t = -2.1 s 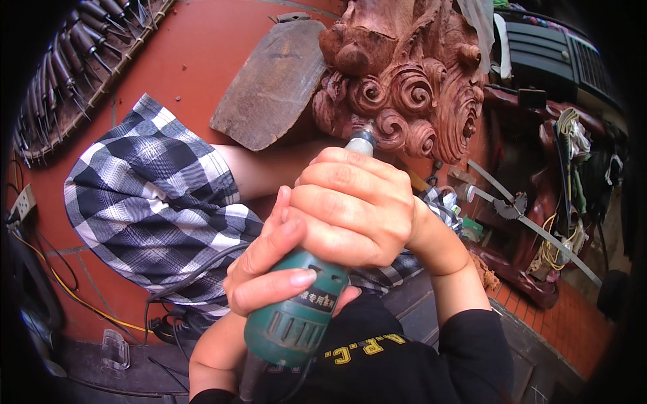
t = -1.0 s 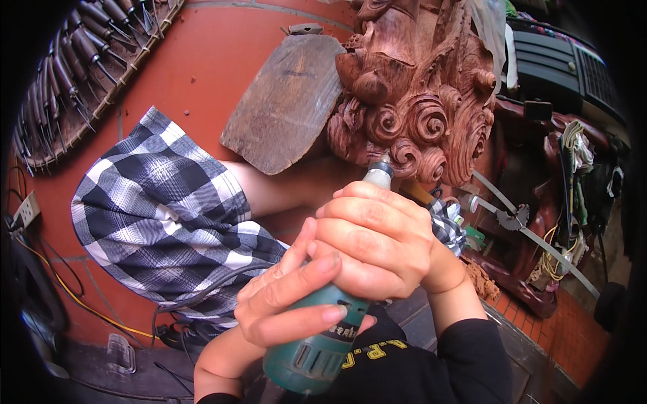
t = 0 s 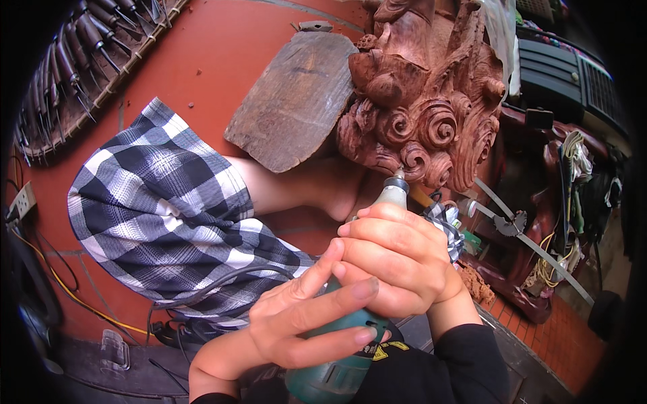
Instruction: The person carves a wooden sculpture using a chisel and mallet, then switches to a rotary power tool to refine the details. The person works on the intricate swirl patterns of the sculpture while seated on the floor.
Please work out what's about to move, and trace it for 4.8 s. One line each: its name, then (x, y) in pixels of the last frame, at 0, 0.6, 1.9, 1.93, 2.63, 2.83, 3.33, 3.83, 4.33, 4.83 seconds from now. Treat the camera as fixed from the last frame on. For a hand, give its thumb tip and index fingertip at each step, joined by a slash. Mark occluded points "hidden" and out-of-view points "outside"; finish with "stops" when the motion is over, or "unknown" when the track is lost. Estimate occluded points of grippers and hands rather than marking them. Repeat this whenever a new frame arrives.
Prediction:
teal corded rotary tool: (354, 308) (347, 295) (324, 285) (323, 286) (320, 281) (318, 281) (323, 281) (331, 288) (326, 283) (395, 308)
left hand: (355, 328)/(369, 330) (373, 323)/(353, 316) (356, 318)/(306, 298) (354, 317)/(303, 298) (351, 314)/(293, 294) (348, 313)/(292, 291) (352, 315)/(302, 294) (365, 318)/(320, 299) (359, 315)/(312, 295) (386, 328)/(421, 340)
right hand: (340, 263)/(336, 261) (331, 254)/(332, 249) (313, 252)/(315, 247) (311, 252)/(313, 248) (308, 250)/(309, 243) (304, 250)/(308, 248) (313, 251)/(314, 245) (323, 261)/(324, 252) (314, 254)/(316, 248) (374, 283)/(394, 299)

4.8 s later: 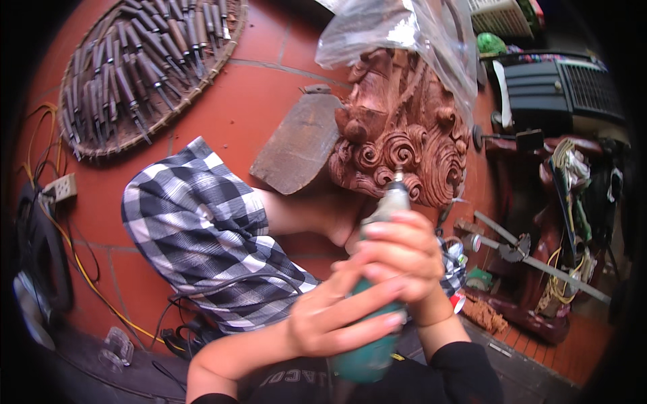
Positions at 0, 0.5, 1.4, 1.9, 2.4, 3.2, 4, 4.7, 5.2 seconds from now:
teal corded rotary tool: (374, 288) (474, 280) (406, 284) (408, 301) (388, 222) (286, 229) (283, 219) (284, 220) (277, 226)
left hand: (372, 317)/(395, 310) (423, 291)/(455, 276) (423, 279)/(433, 276) (428, 287)/(435, 284) (348, 280)/(296, 172) (264, 288)/(213, 219) (253, 264)/(204, 210) (261, 266)/(209, 207) (259, 270)/(204, 219)
right hand: (359, 273)/(366, 268) (444, 315)/(493, 283) (390, 382)/(437, 384) (382, 336)/(440, 309) (324, 227)/(345, 174) (268, 214)/(272, 205) (273, 198)/(274, 190) (272, 205)/(270, 195) (261, 216)/(260, 206)

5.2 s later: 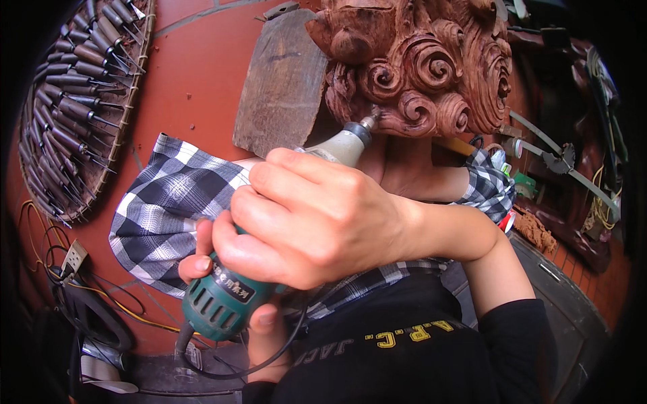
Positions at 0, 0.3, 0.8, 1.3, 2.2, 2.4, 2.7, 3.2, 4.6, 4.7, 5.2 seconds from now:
teal corded rotary tool: (273, 225) (277, 223) (282, 224) (298, 250) (534, 276) (514, 266) (483, 244) (452, 226) (485, 277) (488, 268) (415, 280)
left hand: (266, 304)/(190, 246) (277, 306)/(200, 228) (282, 304)/(203, 242) (317, 326)/(241, 282) (537, 265)/(559, 243) (521, 259)/(537, 246) (500, 238)/(514, 231) (477, 239)/(485, 242) (500, 299)/(497, 292) (497, 291)/(494, 284) (440, 259)/(445, 260)
right hand: (250, 219)/(239, 215) (254, 214)/(245, 210) (264, 208)/(255, 204) (263, 241)/(263, 244) (547, 311)/(604, 258) (571, 316)/(593, 239) (505, 384)/(534, 339) (453, 385)/(474, 370) outside outside outside/(361, 391)

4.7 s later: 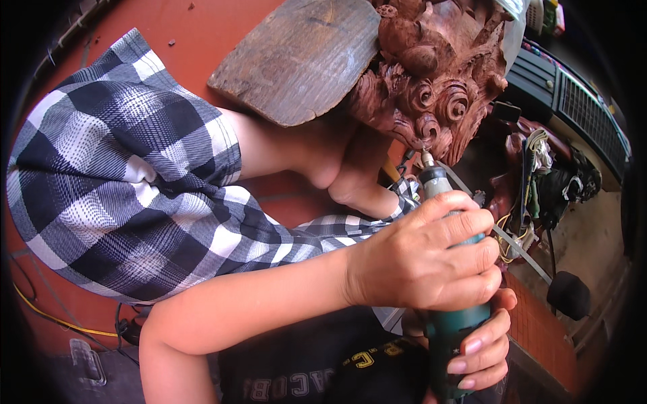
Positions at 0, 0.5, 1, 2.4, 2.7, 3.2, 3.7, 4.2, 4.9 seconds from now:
teal corded rotary tool: (455, 268) (429, 270) (410, 249) (406, 240) (415, 231) (406, 233) (411, 231) (401, 240) (403, 245)
left hand: (475, 281)/(479, 273) (438, 254)/(460, 251) (426, 233)/(444, 217) (423, 222)/(437, 199) (431, 213)/(446, 191) (422, 215)/(436, 194) (430, 211)/(443, 192) (420, 220)/(432, 203) (422, 222)/(435, 206)
right hand: (461, 383)/(459, 382) outside/(379, 389) (321, 388)/(336, 351) (329, 368)/(335, 335) (325, 361)/(337, 331) (321, 356)/(330, 324) (326, 343)/(330, 323) (319, 352)/(326, 331) (319, 367)/(328, 334)

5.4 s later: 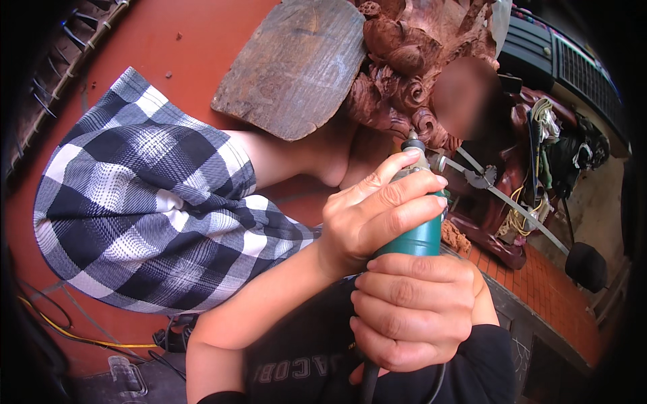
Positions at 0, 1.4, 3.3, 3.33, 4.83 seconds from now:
teal corded rotary tool: (412, 239) (415, 249) (470, 237) (470, 236) (318, 164)
left hand: (428, 213)/(437, 198) (431, 221)/(440, 209) (492, 221)/(496, 220) (491, 221)/(496, 219) (395, 192)/(320, 89)
right hand: (353, 367)/(360, 323) (363, 361)/(369, 332) (468, 371)/(482, 330) (465, 372)/(481, 331) (214, 320)/(183, 281)

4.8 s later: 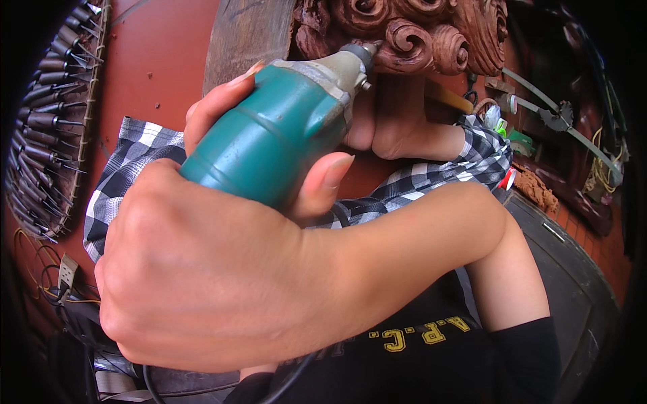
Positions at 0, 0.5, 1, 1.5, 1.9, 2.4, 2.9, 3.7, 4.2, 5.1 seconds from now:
teal corded rotary tool: (258, 146) (258, 131) (255, 129) (149, 292) hidden hidden outside (120, 319) (146, 236) (184, 112)
left hand: (367, 154)/(229, 70) (362, 141)/(248, 51) (353, 151)/(241, 62) (392, 182)/(240, 75) unknown
right hand: (207, 304)/(169, 273) (189, 299)/(150, 265) (200, 303)/(159, 266) (157, 401)/(88, 357) unknown

